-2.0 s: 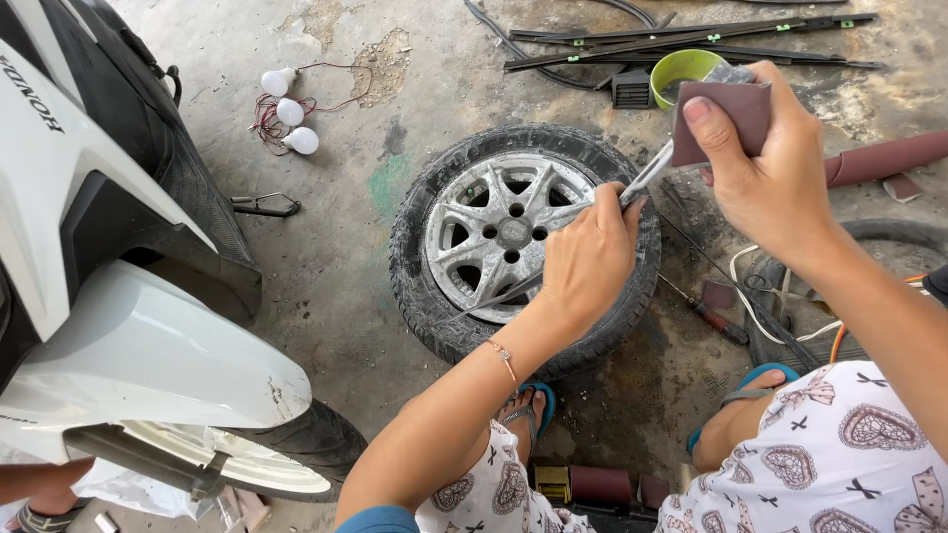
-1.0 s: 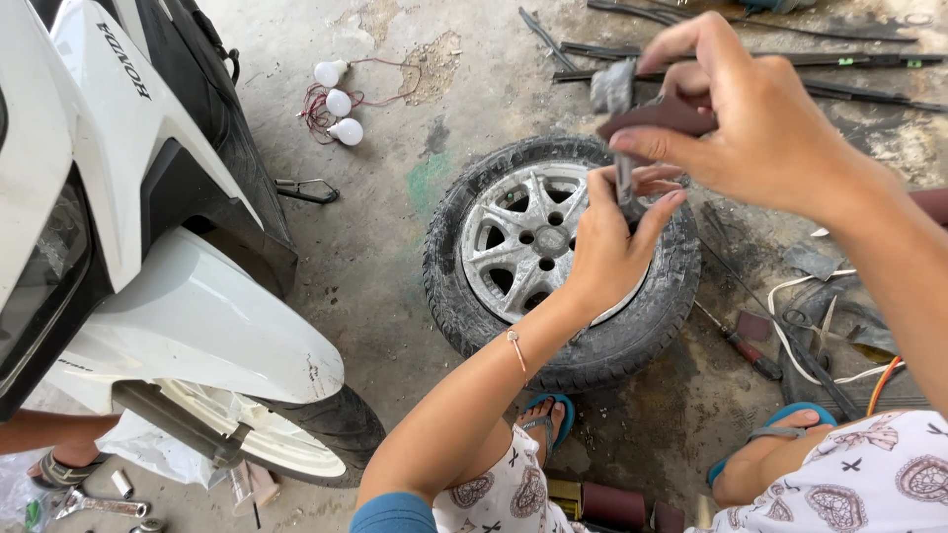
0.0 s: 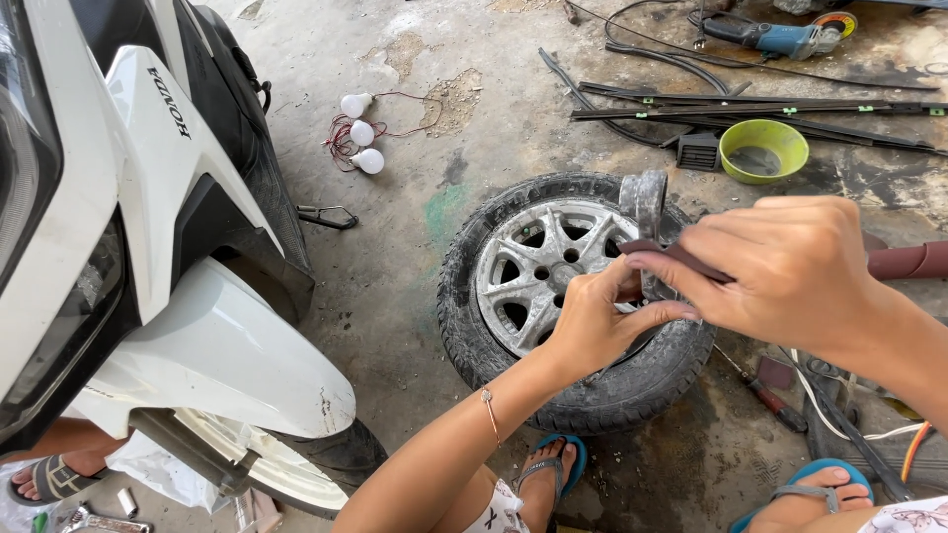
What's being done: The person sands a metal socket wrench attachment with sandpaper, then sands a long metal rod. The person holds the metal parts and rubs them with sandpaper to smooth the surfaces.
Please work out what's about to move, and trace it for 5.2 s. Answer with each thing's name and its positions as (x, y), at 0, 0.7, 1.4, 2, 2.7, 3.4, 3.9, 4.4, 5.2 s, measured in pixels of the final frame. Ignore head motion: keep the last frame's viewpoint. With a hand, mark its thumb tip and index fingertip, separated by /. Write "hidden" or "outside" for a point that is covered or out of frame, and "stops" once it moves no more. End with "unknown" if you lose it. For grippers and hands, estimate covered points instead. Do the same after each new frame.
silver metal wiper arm with long rod: (652, 259) (644, 245) (612, 259) (586, 286) (542, 367) (743, 356) (732, 344) (703, 323) (725, 343)
folded maroon sandpaper piece: (674, 258) (665, 271) (685, 243) (627, 233) (595, 330) (672, 338) hidden hidden hidden
left hand: (685, 314)/(654, 283) (670, 287)/(655, 258) (654, 287)/(622, 256) (607, 286)/(564, 277) (448, 331)/(503, 392) (864, 301)/(750, 345) (839, 275)/(736, 336) (723, 211)/(693, 317) (742, 198)/(720, 311)
right hand: (637, 260)/(723, 274) (645, 267)/(685, 277) (658, 242)/(664, 241) (605, 212)/(607, 232) (596, 323)/(584, 353) (701, 300)/(667, 330) (670, 324)/(682, 288) (654, 303)/(645, 278) (653, 316)/(642, 302)

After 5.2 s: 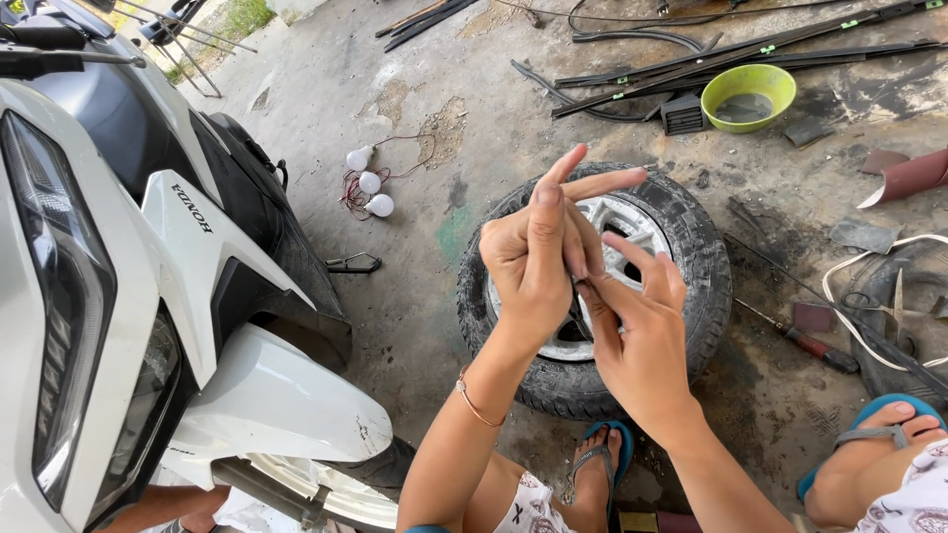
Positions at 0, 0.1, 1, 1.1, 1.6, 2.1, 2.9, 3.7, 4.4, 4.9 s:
silver metal wiper arm with long rod: (576, 308) (582, 313) (532, 255) (529, 250) (522, 269) (550, 290) (582, 294) (554, 294) (540, 299) (532, 287)
folded maroon sandpaper piece: hidden hidden hidden hidden hidden (573, 320) (619, 331) hidden hidden hidden
left hand: (548, 196)/(578, 283) (563, 204)/(585, 299) (479, 288)/(507, 306) (490, 283)/(507, 295) (509, 337)/(524, 296) (612, 411)/(586, 408) (674, 427)/(622, 409) (613, 365)/(603, 363) (521, 325)/(522, 298) (500, 314)/(510, 288)
right hand: (586, 294)/(576, 284) (595, 293)/(580, 275) (506, 273)/(490, 267) (503, 269)/(490, 268) (512, 306)/(517, 280) (565, 318)/(561, 296) (587, 344)/(570, 325) (565, 372)/(565, 356) (577, 382)/(573, 349) (543, 342)/(542, 305)

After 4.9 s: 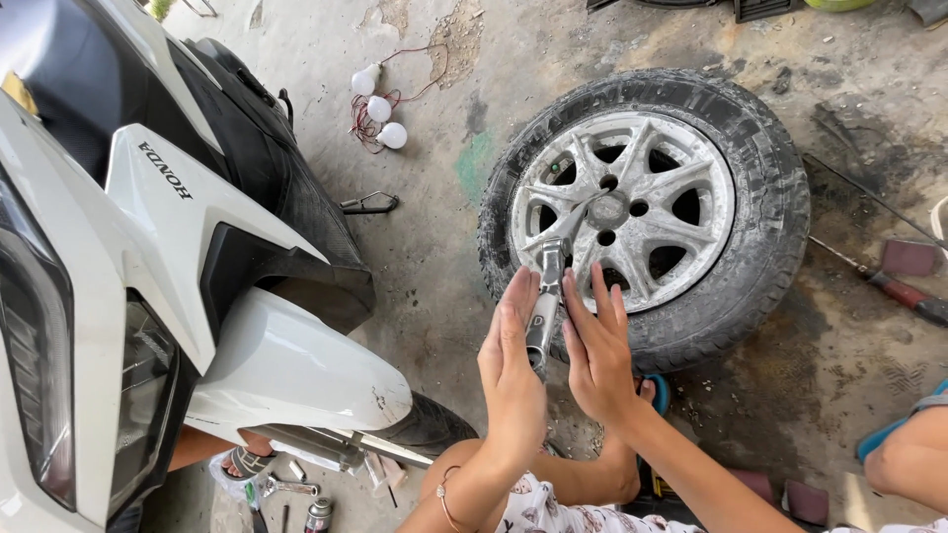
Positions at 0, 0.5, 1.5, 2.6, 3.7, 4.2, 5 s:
silver metal wiper arm with long rod: (551, 269) (534, 260) (533, 262) (488, 268) (480, 254) (489, 258) (497, 258)
folded maroon sandpaper piece: hidden (567, 355) (584, 291) hidden (525, 270) (558, 271) (521, 298)
left hand: (510, 309)/(524, 267) (520, 318)/(503, 256) (567, 309)/(531, 244) (510, 310)/(472, 241) (463, 285)/(434, 235) (470, 281)/(437, 234) (478, 279)/(453, 224)
right hand: (567, 324)/(566, 283) (554, 357)/(557, 326) (593, 331)/(605, 274) (543, 349)/(543, 304) (530, 286)/(522, 252) (565, 298)/(564, 261) (525, 324)/(517, 292)

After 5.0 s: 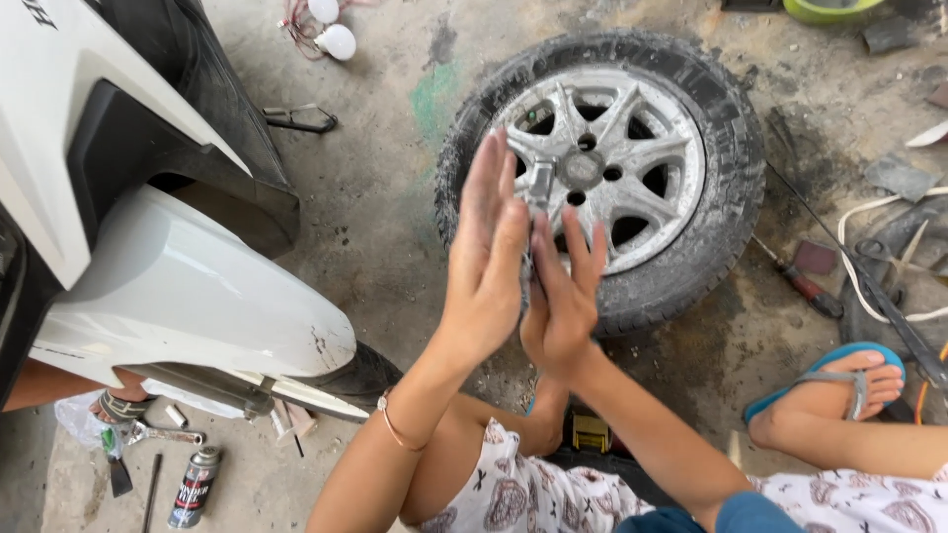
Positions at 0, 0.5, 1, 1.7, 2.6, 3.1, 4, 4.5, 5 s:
silver metal wiper arm with long rod: (539, 185) (524, 187) (533, 187) (539, 180) (548, 171) (570, 175) (595, 166) (575, 157) (583, 159)
folded maroon sandpaper piece: (538, 241) (570, 209) (544, 230) (568, 202) (565, 208) (566, 200) (565, 210) (540, 221) (540, 230)
left hand: (513, 207)/(486, 133) (497, 204)/(469, 136) (499, 203)/(477, 136) (492, 195)/(470, 123) (484, 194)/(457, 124) (478, 207)/(451, 141) (506, 228)/(489, 140) (494, 211)/(451, 114) (509, 207)/(489, 118)
right hand: (535, 272)/(536, 234) (578, 233)/(575, 184) (548, 251)/(543, 212) (571, 224)/(569, 179) (580, 243)/(575, 200) (576, 229)/(569, 190) (565, 237)/(579, 189) (544, 245)/(554, 211) (550, 260)/(545, 222)

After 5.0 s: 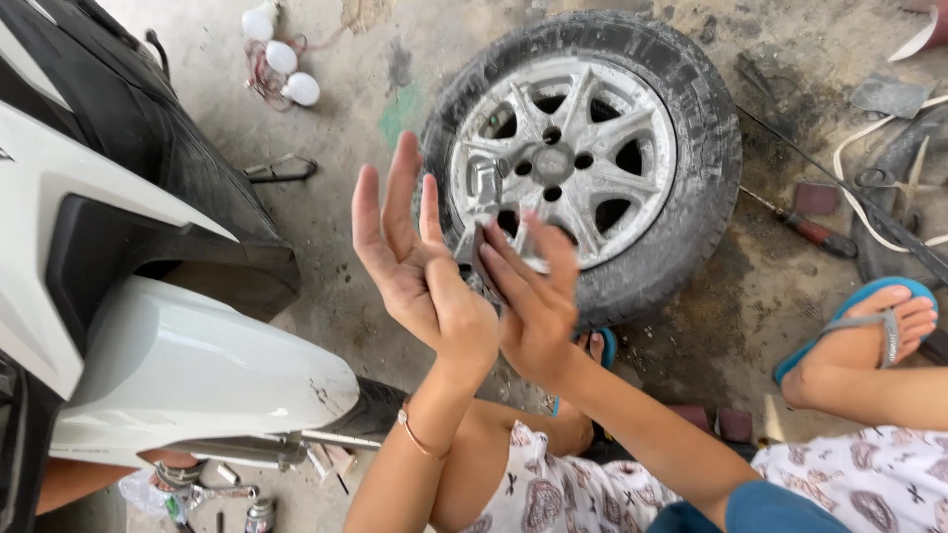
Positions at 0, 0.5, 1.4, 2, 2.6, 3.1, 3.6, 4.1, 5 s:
silver metal wiper arm with long rod: (486, 190) (481, 195) (464, 204) (456, 203) (461, 186) (465, 189) (487, 183) (488, 179) (494, 206)
folded maroon sandpaper piece: (483, 255) (542, 205) (508, 233) (520, 238) (531, 214) (504, 241) (522, 237) (505, 217) (550, 223)
left hand: (432, 247)/(373, 178) (439, 255)/(370, 181) (440, 240)/(384, 180) (442, 228)/(388, 169) (421, 225)/(362, 177) (443, 219)/(402, 168) (470, 203)/(437, 133) (461, 203)/(426, 132) (482, 224)/(445, 156)
right hand: (499, 282)/(486, 246) (541, 228)/(560, 178) (512, 252)/(500, 221) (516, 259)/(513, 223) (541, 241)/(544, 194) (504, 263)/(503, 225) (529, 258)/(524, 213) (526, 246)/(506, 204) (565, 234)/(556, 205)

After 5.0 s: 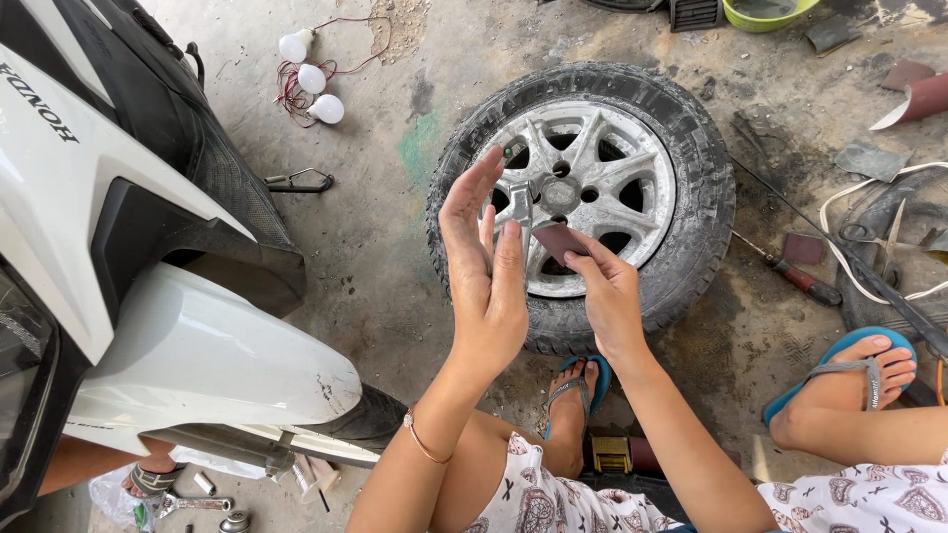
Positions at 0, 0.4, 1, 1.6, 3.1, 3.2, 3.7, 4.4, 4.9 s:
silver metal wiper arm with long rod: (520, 210) (516, 207) (514, 203) (520, 204) (510, 205) (507, 203) (494, 204) (483, 205) (484, 206)
folded maroon sandpaper piece: (558, 243) (553, 249) (552, 255) (559, 233) (554, 235) (580, 219) (532, 242) (517, 253) (541, 222)
left hand: (508, 225)/(482, 164) (505, 221)/(476, 163) (501, 220)/(474, 163) (515, 222)/(481, 162) (472, 217)/(441, 164) (465, 215)/(436, 168) (466, 220)/(433, 169) (439, 217)/(411, 171) (436, 215)/(409, 170)
right hand: (572, 254)/(565, 226) (562, 257)/(553, 234) (562, 262)/(553, 242) (571, 259)/(556, 222) (574, 245)/(545, 223) (599, 240)/(578, 206) (561, 267)/(530, 245) (533, 258)/(516, 246) (561, 245)/(545, 218)

